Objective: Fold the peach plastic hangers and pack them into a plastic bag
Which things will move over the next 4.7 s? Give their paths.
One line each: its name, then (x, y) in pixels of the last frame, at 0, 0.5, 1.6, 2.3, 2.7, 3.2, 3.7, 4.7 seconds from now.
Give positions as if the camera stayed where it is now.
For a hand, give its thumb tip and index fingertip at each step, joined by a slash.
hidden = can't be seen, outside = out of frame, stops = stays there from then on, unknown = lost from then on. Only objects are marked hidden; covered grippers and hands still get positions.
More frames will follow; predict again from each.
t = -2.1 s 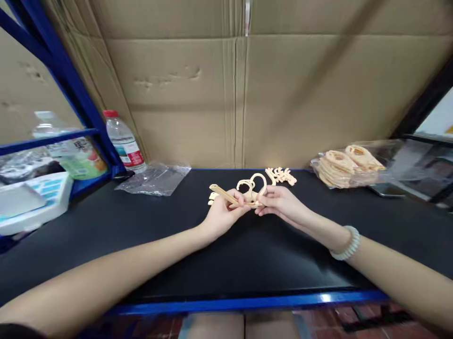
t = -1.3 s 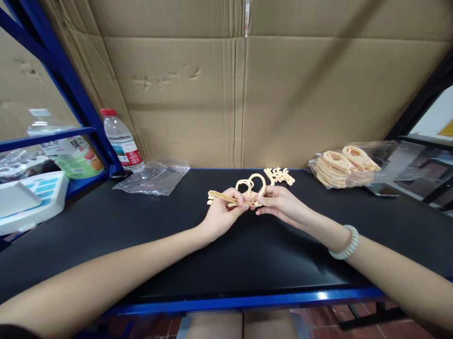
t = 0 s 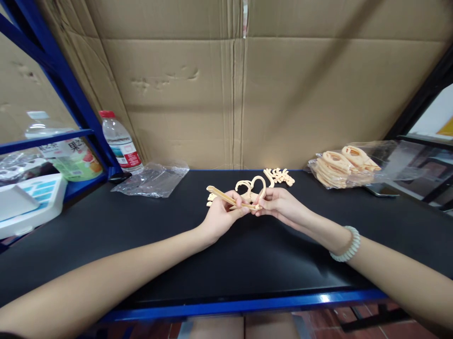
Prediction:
peach plastic hanger: (244, 205) (244, 206) (238, 199) (236, 199) (235, 198) (241, 202) (249, 203) (246, 204)
peach hanger arm piece: hidden hidden (271, 174) (268, 174) (255, 168) (269, 169) (266, 177) (262, 186)
left hand: (253, 209)/(240, 208) (254, 209)/(241, 209) (251, 201)/(242, 199) (248, 198)/(243, 198) (248, 199)/(245, 198) (251, 204)/(248, 199) (255, 207)/(249, 204) (253, 207)/(244, 203)
right hand: (254, 202)/(258, 204) (253, 203)/(262, 205) (276, 183)/(267, 184) (282, 162)/(276, 164) (274, 174)/(270, 175) (263, 188)/(262, 183) (255, 198)/(254, 192) (249, 208)/(250, 204)

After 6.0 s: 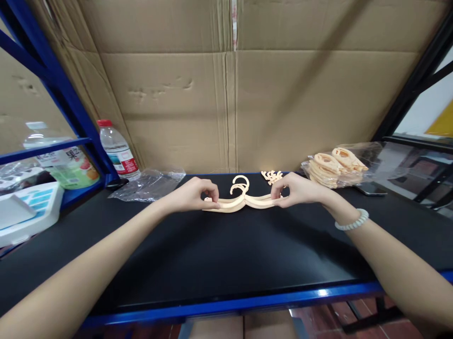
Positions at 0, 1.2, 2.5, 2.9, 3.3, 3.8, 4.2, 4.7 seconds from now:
peach plastic hanger: (243, 201) (238, 188) (235, 197) (234, 199) (235, 195) (235, 184) stops
stack of peach hangers: (243, 195) (237, 183) (233, 192) (234, 193) (235, 189) (235, 181) stops
left hand: (222, 208)/(217, 206) (215, 198)/(221, 196) (234, 208)/(233, 192) (232, 206)/(232, 196) (231, 200)/(235, 191) (237, 191)/(235, 180) (230, 189)/(234, 181) (228, 192)/(231, 190)
right hand: (277, 204)/(274, 205) (246, 199)/(254, 184) (261, 204)/(252, 202) (250, 201)/(251, 202) (240, 202)/(241, 192) (240, 189)/(238, 182) (243, 186)/(239, 185) (242, 190)/(239, 185)

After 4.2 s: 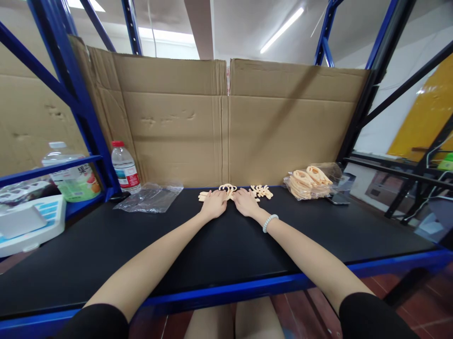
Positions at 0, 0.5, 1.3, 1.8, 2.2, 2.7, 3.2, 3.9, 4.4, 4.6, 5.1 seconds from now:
left hand: (225, 201)/(227, 194) (223, 203)/(225, 201) (225, 204)/(225, 195) (224, 204)/(227, 197) (224, 204)/(225, 201) (225, 204)/(224, 205) (225, 198)/(224, 199) stops
right hand: (235, 198)/(232, 197) (234, 201)/(232, 197) (249, 189)/(242, 185) (261, 195)/(255, 190) (266, 192)/(261, 188) (261, 194)/(258, 195) (261, 193)/(257, 195) (259, 194)/(255, 193) (256, 197)/(258, 195) (258, 197)/(259, 192) (257, 199)/(261, 201)

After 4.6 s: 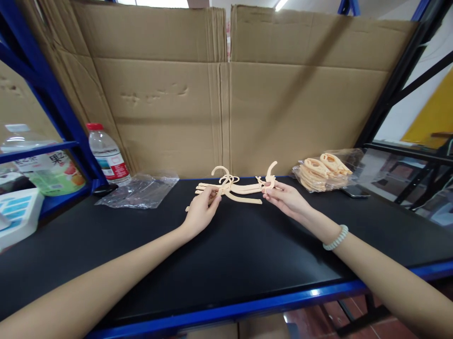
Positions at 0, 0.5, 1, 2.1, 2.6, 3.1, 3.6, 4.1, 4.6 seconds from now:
peach plastic hanger: (226, 190) (228, 190) (227, 190) (228, 188) (228, 189) (235, 211) (233, 210) stops
notched peach hanger end piece: (270, 178) (272, 186) (270, 189) (274, 184) (278, 189) (288, 210) (287, 210) (286, 211) (284, 215)
left hand: (220, 197)/(222, 194) (221, 197)/(223, 194) (222, 198)/(223, 196) (223, 200)/(224, 189) (220, 201)/(221, 190) (226, 217)/(229, 215) (224, 218)/(226, 215) (220, 217)/(227, 215) (218, 215)/(229, 215)
right hand: (266, 191)/(266, 184) (264, 193)/(269, 195) (263, 200)/(268, 201) (263, 196)/(267, 194) (280, 188)/(278, 185) (287, 213)/(287, 210) (283, 212)/(289, 211) (278, 207)/(278, 209) (265, 215)/(271, 213)

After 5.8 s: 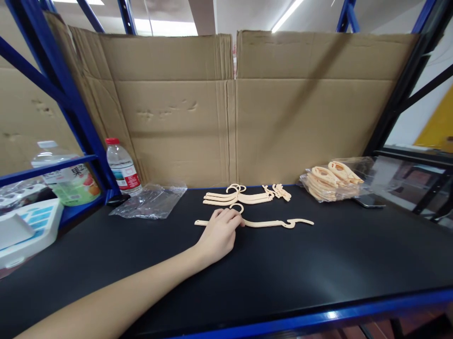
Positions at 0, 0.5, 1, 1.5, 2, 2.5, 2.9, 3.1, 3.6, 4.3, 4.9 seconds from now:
notched peach hanger end piece: hidden hidden hidden hidden (285, 192) (283, 191) (290, 179) (294, 176) (274, 187) (285, 190) (281, 192)
left hand: (229, 227)/(244, 229) (230, 228)/(246, 227) (211, 203)/(216, 203) (212, 205)/(218, 201) (215, 206)/(219, 201) (217, 205)/(219, 206) (213, 200)/(216, 201) (216, 202)/(218, 201) (215, 210)/(219, 207) stops

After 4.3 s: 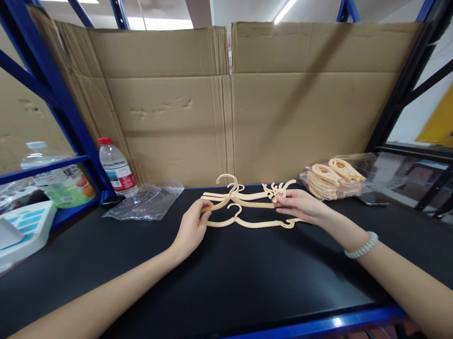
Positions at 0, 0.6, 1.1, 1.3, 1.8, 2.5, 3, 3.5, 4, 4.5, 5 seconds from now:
peach plastic hanger: (236, 218) (236, 218) (236, 218) (236, 218) (236, 218) (236, 218) (236, 218) (236, 218) (232, 229) (237, 222) (237, 220)
peach plastic hanger: (233, 197) (232, 199) (232, 199) (234, 198) (234, 194) (231, 193) (231, 212) (235, 220) (235, 220) (238, 217) (238, 214)
notched peach hanger end piece: (283, 189) (279, 192) (282, 190) (284, 189) (285, 188) (287, 188) (291, 205) (296, 221) hidden hidden hidden
left hand: (209, 211)/(212, 209) (209, 212)/(213, 210) (211, 212)/(215, 210) (211, 213)/(215, 211) (211, 212)/(215, 211) (212, 211)/(215, 208) (204, 213)/(203, 218) (208, 229)/(205, 234) (210, 231)/(215, 226) (215, 226)/(221, 224) (214, 226)/(221, 221)
right hand: (275, 198)/(277, 200) (272, 203)/(278, 205) (272, 201)/(280, 203) (270, 202)/(279, 201) (270, 201)/(281, 201) (283, 186)/(281, 186) (292, 208)/(289, 206) (297, 225)/(300, 223) (268, 237)/(261, 224) (270, 225)/(268, 221) (268, 222)/(267, 218)

